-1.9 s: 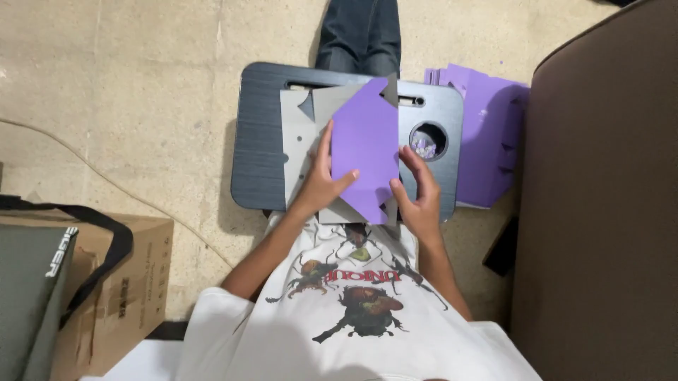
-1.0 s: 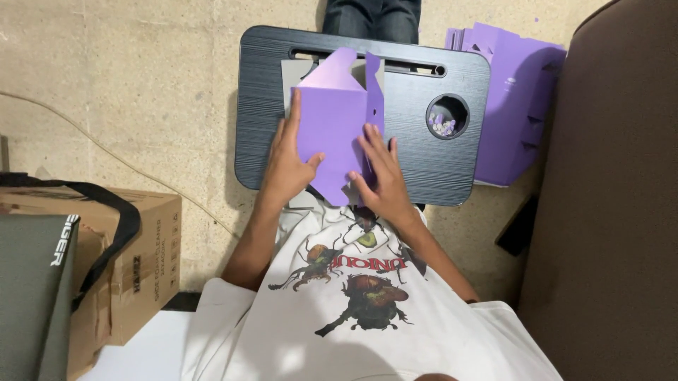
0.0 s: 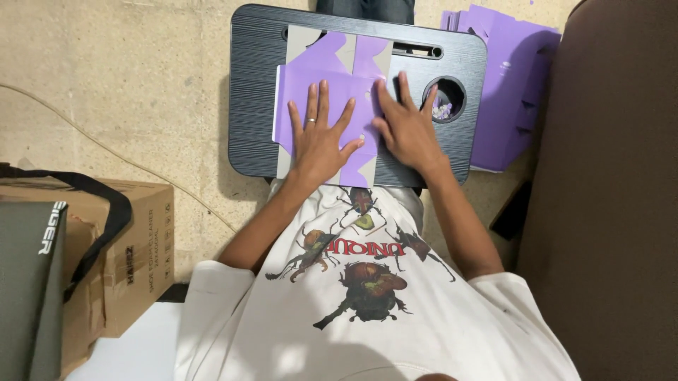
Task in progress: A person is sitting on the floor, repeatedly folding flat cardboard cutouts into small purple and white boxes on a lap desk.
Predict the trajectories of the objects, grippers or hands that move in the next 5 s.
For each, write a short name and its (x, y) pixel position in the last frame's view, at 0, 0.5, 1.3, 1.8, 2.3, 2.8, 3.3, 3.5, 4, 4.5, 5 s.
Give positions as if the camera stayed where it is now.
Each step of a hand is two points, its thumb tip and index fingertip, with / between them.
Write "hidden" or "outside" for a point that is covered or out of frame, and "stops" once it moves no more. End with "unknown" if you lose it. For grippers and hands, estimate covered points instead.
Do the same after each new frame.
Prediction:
purple and grey cardboard box cutout: (333, 106) (333, 85) (345, 130) (380, 144) (377, 134) (378, 128) (367, 129) (379, 152) (360, 133) (346, 136) (338, 126)
left hand: (363, 142)/(353, 102) (333, 107)/(302, 45) (322, 113)/(337, 93) (358, 101)/(367, 121) (398, 106)/(386, 105) (383, 111)/(374, 123) (331, 112)/(339, 119) (363, 141)/(373, 148) (311, 116)/(319, 130) (268, 99)/(275, 117) (244, 104)/(253, 120)
right hand: (369, 120)/(377, 81) (361, 161)/(375, 122) (446, 135)/(471, 95) (470, 163)/(436, 103) (448, 172)/(425, 103) (388, 148)/(423, 104) (416, 134)/(438, 102) (391, 145)/(428, 101) (396, 139)/(433, 103) (411, 140)/(441, 95) (443, 103)/(434, 93)

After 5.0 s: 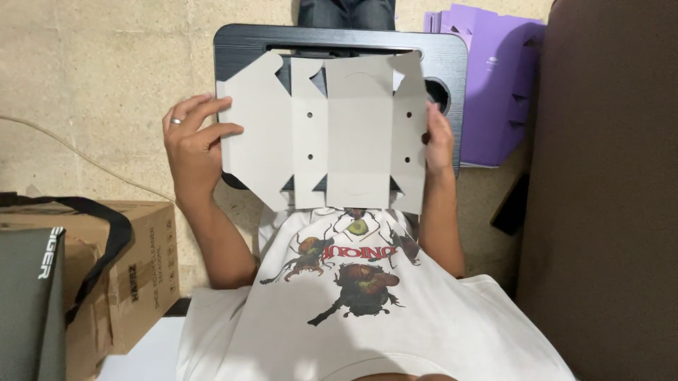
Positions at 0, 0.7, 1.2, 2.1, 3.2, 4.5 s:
purple and grey cardboard box cutout: (323, 132) (296, 123) (288, 113) (288, 114) (334, 72) (323, 66)
left hand: (228, 118)/(238, 132) (320, 147)/(325, 120) (366, 149)/(355, 108) (366, 151)/(355, 110) (339, 158)/(367, 145) (357, 144)/(355, 110)
right hand: (427, 102)/(418, 92) (357, 151)/(357, 124) (372, 162)/(364, 149) (368, 100)/(359, 82) (388, 162)/(396, 134) (349, 178)/(361, 143)

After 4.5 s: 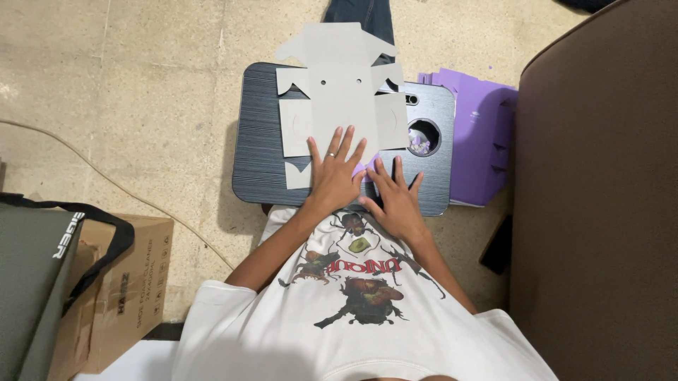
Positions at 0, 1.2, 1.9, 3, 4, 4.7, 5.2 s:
purple and grey cardboard box cutout: (341, 104) (356, 109) (355, 109) (346, 111) (328, 123) stops
left hand: (365, 171)/(365, 142) (377, 187)/(345, 128) (369, 185)/(362, 147) (344, 183)/(345, 146) (356, 159)/(357, 130) stops
right hand: (357, 200)/(368, 171) (364, 183)/(372, 153) (365, 192)/(367, 165) (341, 201)/(361, 144) (358, 188)/(364, 152) (359, 182)/(359, 151) (359, 181)/(366, 146)

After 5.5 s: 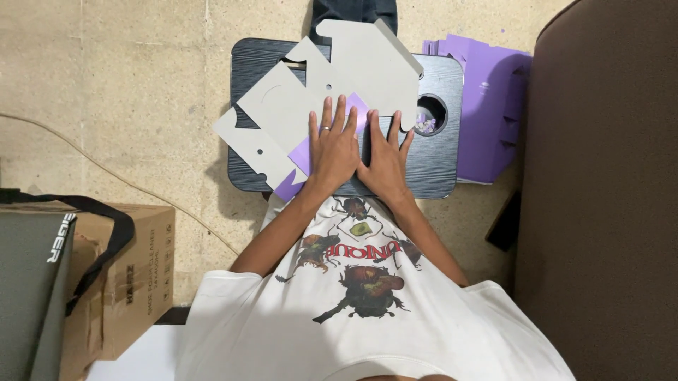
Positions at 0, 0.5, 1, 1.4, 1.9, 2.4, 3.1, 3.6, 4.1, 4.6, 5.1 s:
purple and grey cardboard box cutout: (322, 102) (321, 102) (319, 106) (320, 106) (318, 114) (315, 109) (311, 78) (311, 76) (310, 82) (335, 59) (378, 67)
left hand: (355, 136)/(356, 110) (348, 143)/(363, 120) (338, 148)/(355, 133) (344, 152)/(356, 145) (368, 142)/(364, 127) (362, 140)/(375, 127) (374, 149)/(371, 125) (373, 155)/(373, 122) (374, 160)/(373, 126) (345, 166)/(379, 141) (334, 152)/(354, 148)
right hand: (355, 153)/(373, 112) (369, 173)/(369, 153) (400, 167)/(399, 155) (399, 136)/(403, 134) (372, 138)/(390, 109) (400, 125)/(415, 113) (372, 157)/(376, 147) (375, 146)/(382, 146) (391, 112)/(401, 114) (385, 129)/(401, 117) (367, 159)/(367, 146)

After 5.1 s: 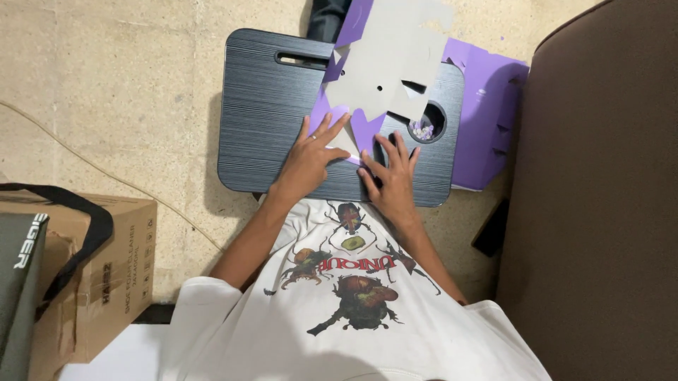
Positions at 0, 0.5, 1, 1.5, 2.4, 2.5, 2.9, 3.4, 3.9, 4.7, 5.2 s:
purple and grey cardboard box cutout: (376, 76) (379, 81) (381, 78) (381, 79) (383, 93) (383, 95) (382, 98) (385, 95) (350, 103) (342, 104) (344, 104)
left hand: (326, 160)/(348, 157) (352, 151)/(356, 129) (351, 150)/(355, 127) (351, 148)/(355, 127) (339, 163)/(347, 142) (336, 165)/(346, 142) (337, 174)/(356, 134) (338, 172)/(357, 132) (376, 171)/(377, 136) (357, 161)/(350, 116) (365, 158)/(352, 114)
right hand: (359, 170)/(360, 156) (348, 174)/(349, 160) (346, 184)/(345, 166) (334, 209)/(335, 177) (366, 187)/(370, 154) (357, 183)/(361, 149) (347, 184)/(353, 146) (349, 166)/(376, 123) (331, 169)/(332, 128) (343, 173)/(353, 147) (354, 177)/(367, 147)

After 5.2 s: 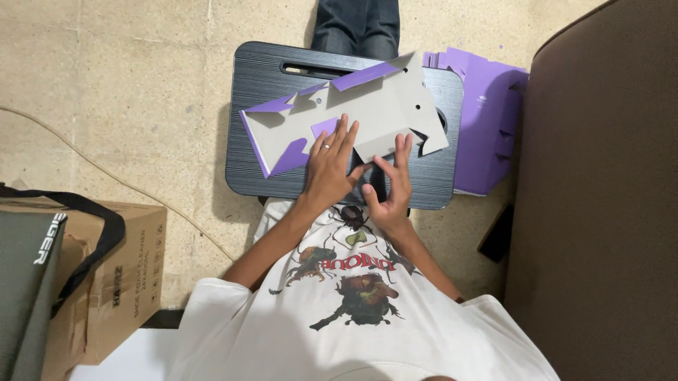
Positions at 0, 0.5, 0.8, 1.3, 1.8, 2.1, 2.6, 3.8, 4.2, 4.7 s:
purple and grey cardboard box cutout: (350, 114) (343, 120) (344, 120) (341, 117) (298, 127) (298, 127) (297, 125) (295, 122) (297, 116) (298, 114)
left hand: (370, 167)/(357, 124) (349, 148)/(355, 118) (355, 151)/(357, 133) (355, 147)/(358, 131) (355, 151)/(361, 129) (362, 152)/(359, 130) (361, 147)/(356, 132) (366, 149)/(354, 136) (349, 164)/(350, 152) (319, 143)/(299, 120)
right hand: (360, 184)/(372, 155) (358, 164)/(373, 119) (353, 195)/(356, 143) (375, 152)/(398, 114) (331, 189)/(343, 143) (373, 191)/(378, 152) (374, 187)/(381, 153) (388, 144)/(400, 118) (374, 147)/(390, 129) (383, 149)/(381, 145)

